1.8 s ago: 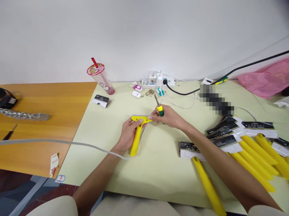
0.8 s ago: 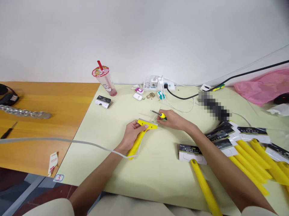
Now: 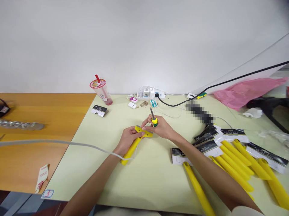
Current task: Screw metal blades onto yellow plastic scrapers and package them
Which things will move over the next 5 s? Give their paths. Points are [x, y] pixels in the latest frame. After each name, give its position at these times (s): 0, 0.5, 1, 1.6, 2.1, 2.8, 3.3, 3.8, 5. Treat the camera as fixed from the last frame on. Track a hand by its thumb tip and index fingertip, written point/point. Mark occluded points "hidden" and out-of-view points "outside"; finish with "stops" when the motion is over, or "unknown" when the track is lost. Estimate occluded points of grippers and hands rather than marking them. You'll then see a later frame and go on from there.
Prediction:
yellow plastic scraper with metal blade: [135, 143] [135, 145] [134, 144] [136, 143] [137, 143] [136, 142] [138, 143] [139, 142] [140, 139]
green and yellow screwdriver: [154, 121] [150, 122] [153, 120] [153, 118] [153, 119] [160, 123] [159, 126] [155, 126] [155, 124]
left hand: [146, 133]/[142, 131] [148, 135]/[141, 133] [148, 134]/[141, 132] [150, 134]/[143, 132] [151, 134]/[146, 131] [151, 133]/[147, 130] [153, 133]/[148, 130] [154, 132]/[147, 128] [153, 128]/[151, 121]
right hand: [143, 128]/[151, 125] [140, 132]/[150, 126] [142, 132]/[153, 125] [144, 132]/[150, 125] [143, 132]/[148, 125] [157, 125]/[157, 121] [156, 128]/[156, 126] [155, 129]/[151, 127] [152, 124]/[150, 126]

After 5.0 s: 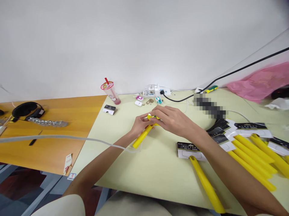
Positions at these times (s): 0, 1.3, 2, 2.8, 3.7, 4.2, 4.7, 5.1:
yellow plastic scraper with metal blade: [145, 133] [148, 130] [146, 130] [146, 122] [145, 114] [142, 112] stops
green and yellow screwdriver: [156, 117] [162, 110] [161, 112] [165, 107] [168, 100] [163, 100] [164, 99] [160, 102]
left hand: [157, 122]/[155, 117] [161, 119]/[159, 113] [157, 116]/[153, 108] [155, 107]/[147, 96] [153, 99]/[144, 87] [149, 97]/[139, 86] stops
right hand: [154, 117]/[152, 119] [160, 114]/[156, 109] [158, 115]/[158, 111] [158, 108]/[165, 105] [162, 103]/[169, 97] [159, 105]/[164, 96] [162, 104]/[165, 92] [159, 108]/[162, 96]

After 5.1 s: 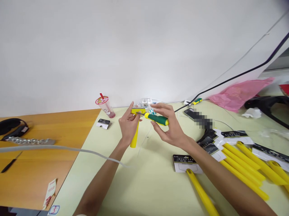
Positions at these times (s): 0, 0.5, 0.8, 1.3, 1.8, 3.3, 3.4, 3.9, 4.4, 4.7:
yellow plastic scraper with metal blade: [136, 127] [137, 127] [137, 128] [136, 127] [134, 127] [131, 135] [130, 139] [131, 143] [133, 145] [132, 145]
green and yellow screwdriver: [154, 118] [155, 117] [156, 119] [160, 119] [156, 119] [154, 128] [154, 129] [156, 125] [156, 125] [154, 126]
left hand: [142, 113]/[133, 101] [142, 112]/[134, 102] [142, 113]/[135, 103] [141, 113]/[134, 102] [139, 115]/[129, 101] [135, 120]/[133, 116] [135, 123]/[133, 118] [138, 131]/[135, 124] [139, 133]/[138, 127] [139, 133]/[137, 126]
right hand: [152, 123]/[155, 113] [153, 123]/[154, 115] [151, 121]/[156, 119] [153, 118]/[164, 116] [153, 121]/[156, 118] [149, 129]/[152, 129] [149, 129]/[152, 129] [151, 127]/[154, 126] [151, 126]/[155, 125] [149, 128]/[153, 127]

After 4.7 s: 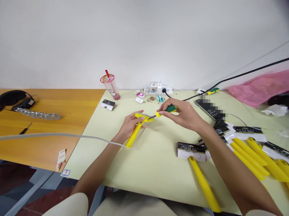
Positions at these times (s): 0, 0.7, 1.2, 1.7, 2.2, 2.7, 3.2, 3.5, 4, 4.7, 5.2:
yellow plastic scraper with metal blade: [137, 128] [136, 129] [136, 129] [137, 129] [137, 130] [137, 130] [138, 130] [139, 128] [143, 117] [150, 112] [149, 112]
green and yellow screwdriver: [165, 111] [164, 111] [165, 112] [164, 112] [163, 114] [163, 114] [157, 117] [159, 115] [175, 107] [189, 100] [187, 97]
left hand: [145, 117]/[144, 111] [146, 118]/[144, 111] [145, 118]/[144, 111] [145, 118]/[144, 112] [146, 118]/[145, 113] [146, 118]/[144, 112] [146, 117]/[143, 110] [148, 115]/[144, 107] [153, 103]/[147, 93] [163, 98]/[156, 85] [161, 96]/[156, 87]
right hand: [160, 113]/[163, 112] [160, 114]/[163, 112] [160, 113]/[163, 112] [160, 114]/[162, 113] [160, 117]/[161, 115] [160, 117]/[161, 115] [155, 121]/[156, 118] [158, 119]/[157, 114] [169, 110]/[173, 102] [183, 104]/[186, 96] [181, 103]/[185, 91]

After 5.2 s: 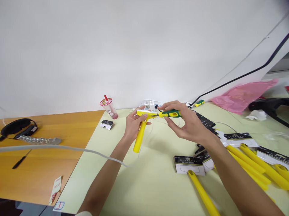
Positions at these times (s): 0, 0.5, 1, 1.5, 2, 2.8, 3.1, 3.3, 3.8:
yellow plastic scraper with metal blade: [142, 128] [144, 128] [146, 129] [150, 127] [150, 133] [147, 151] [152, 146] [152, 143] [152, 138]
green and yellow screwdriver: [166, 114] [169, 114] [171, 115] [171, 113] [160, 117] [152, 131] [153, 131] [151, 130] [154, 125]
left hand: [150, 114]/[146, 107] [149, 112]/[148, 105] [148, 116]/[150, 105] [148, 120]/[150, 105] [146, 125]/[148, 111] [143, 135]/[146, 133] [145, 133]/[148, 130] [144, 131]/[148, 124] [147, 125]/[151, 118]
right hand: [164, 119]/[163, 110] [164, 118]/[168, 111] [162, 120]/[177, 112] [163, 117]/[173, 110] [157, 121]/[159, 114] [153, 135]/[149, 130] [152, 135]/[149, 130] [152, 135]/[150, 130] [153, 129]/[150, 122]

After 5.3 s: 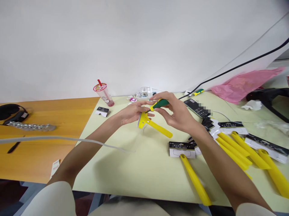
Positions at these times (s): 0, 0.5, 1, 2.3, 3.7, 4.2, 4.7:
yellow plastic scraper with metal blade: [153, 125] [153, 125] [153, 125] [150, 117] stops
green and yellow screwdriver: [158, 105] [157, 106] [158, 105] [155, 111] [155, 112] [155, 111] [152, 114]
left hand: [150, 109]/[154, 104] [150, 110]/[155, 105] [149, 110]/[152, 105] [146, 106]/[150, 107] stops
right hand: [156, 109]/[153, 100] [155, 110]/[152, 100] [151, 110]/[156, 101] [148, 118]/[151, 107] [148, 119]/[151, 108] [149, 117]/[151, 108] [150, 120]/[146, 111]

